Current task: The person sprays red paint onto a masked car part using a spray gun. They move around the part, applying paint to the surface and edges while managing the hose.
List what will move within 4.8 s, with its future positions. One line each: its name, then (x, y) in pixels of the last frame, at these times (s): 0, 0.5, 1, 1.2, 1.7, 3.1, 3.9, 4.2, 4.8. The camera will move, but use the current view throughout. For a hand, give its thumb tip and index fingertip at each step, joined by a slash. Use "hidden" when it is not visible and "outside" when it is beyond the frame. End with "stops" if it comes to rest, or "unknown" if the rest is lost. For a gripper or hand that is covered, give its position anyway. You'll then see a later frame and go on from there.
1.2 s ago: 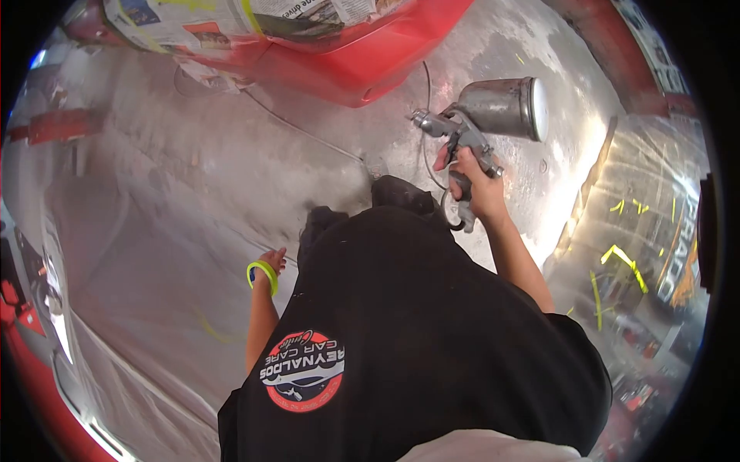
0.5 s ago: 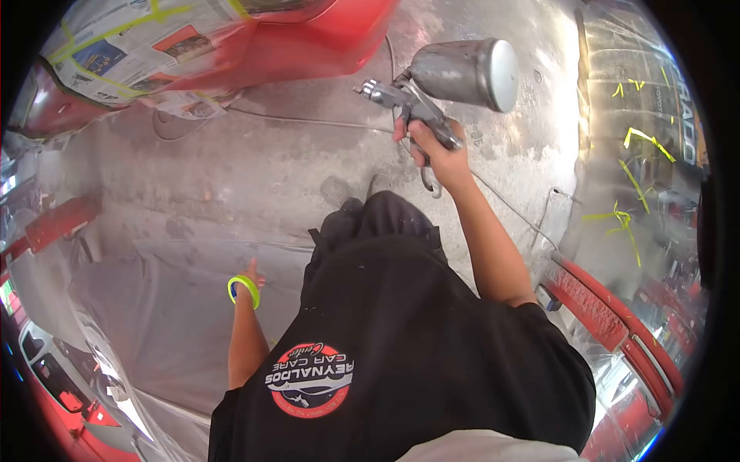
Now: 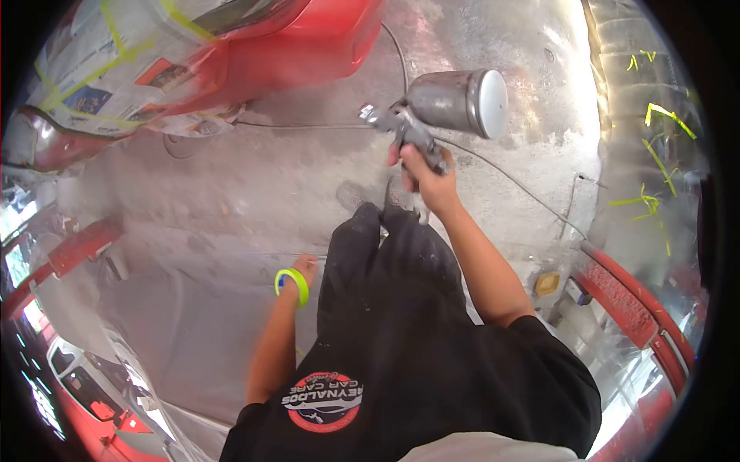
metal spray gun with paint cup: (419, 119) (433, 120) (431, 121) (437, 113) (399, 137) (397, 154) (330, 173) (378, 161) (309, 182)
thin gray air hose: (405, 83) (417, 96) (441, 164) (449, 158) (434, 162) (369, 149) (351, 131) (342, 159) (277, 217)
left hand: (318, 260)/(313, 259) (337, 276)/(311, 252) (330, 265)/(304, 243) (331, 262)/(307, 241) (328, 261)/(304, 244) (313, 260)/(292, 249) (313, 259)/(292, 249) (311, 258)/(291, 247) (259, 293)/(256, 287)
right hand: (403, 146)/(397, 149) (420, 129)/(410, 133) (420, 125)/(410, 133) (424, 117)/(418, 125) (383, 150)/(389, 142) (370, 160)/(374, 158) (312, 188)/(321, 177) (350, 175)/(358, 173) (283, 211)/(301, 208)

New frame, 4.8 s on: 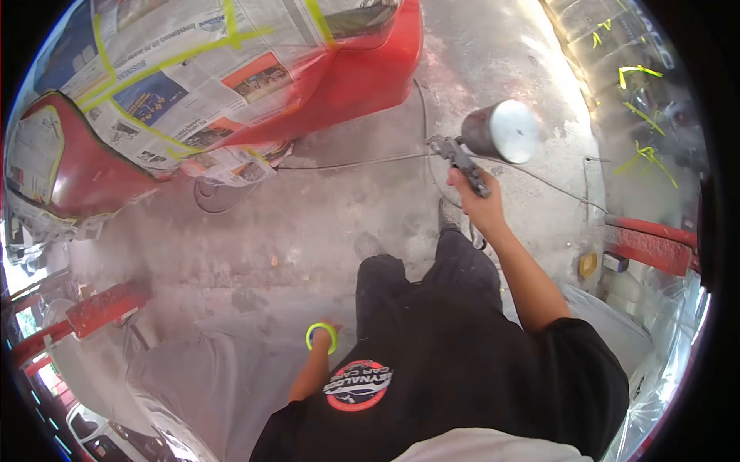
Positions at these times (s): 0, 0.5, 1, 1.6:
metal spray gun with paint cup: (471, 147) (474, 136) (520, 130) (533, 132)
thin gray air hose: (437, 187) (429, 238) (446, 228) (452, 170)
left hand: (339, 331)/(334, 327) (316, 316)/(306, 320) (301, 295)/(298, 307) (304, 284)/(301, 294)
right hand: (452, 174)/(455, 177) (454, 160)/(453, 167) (498, 143)/(489, 154) (521, 135)/(509, 147)

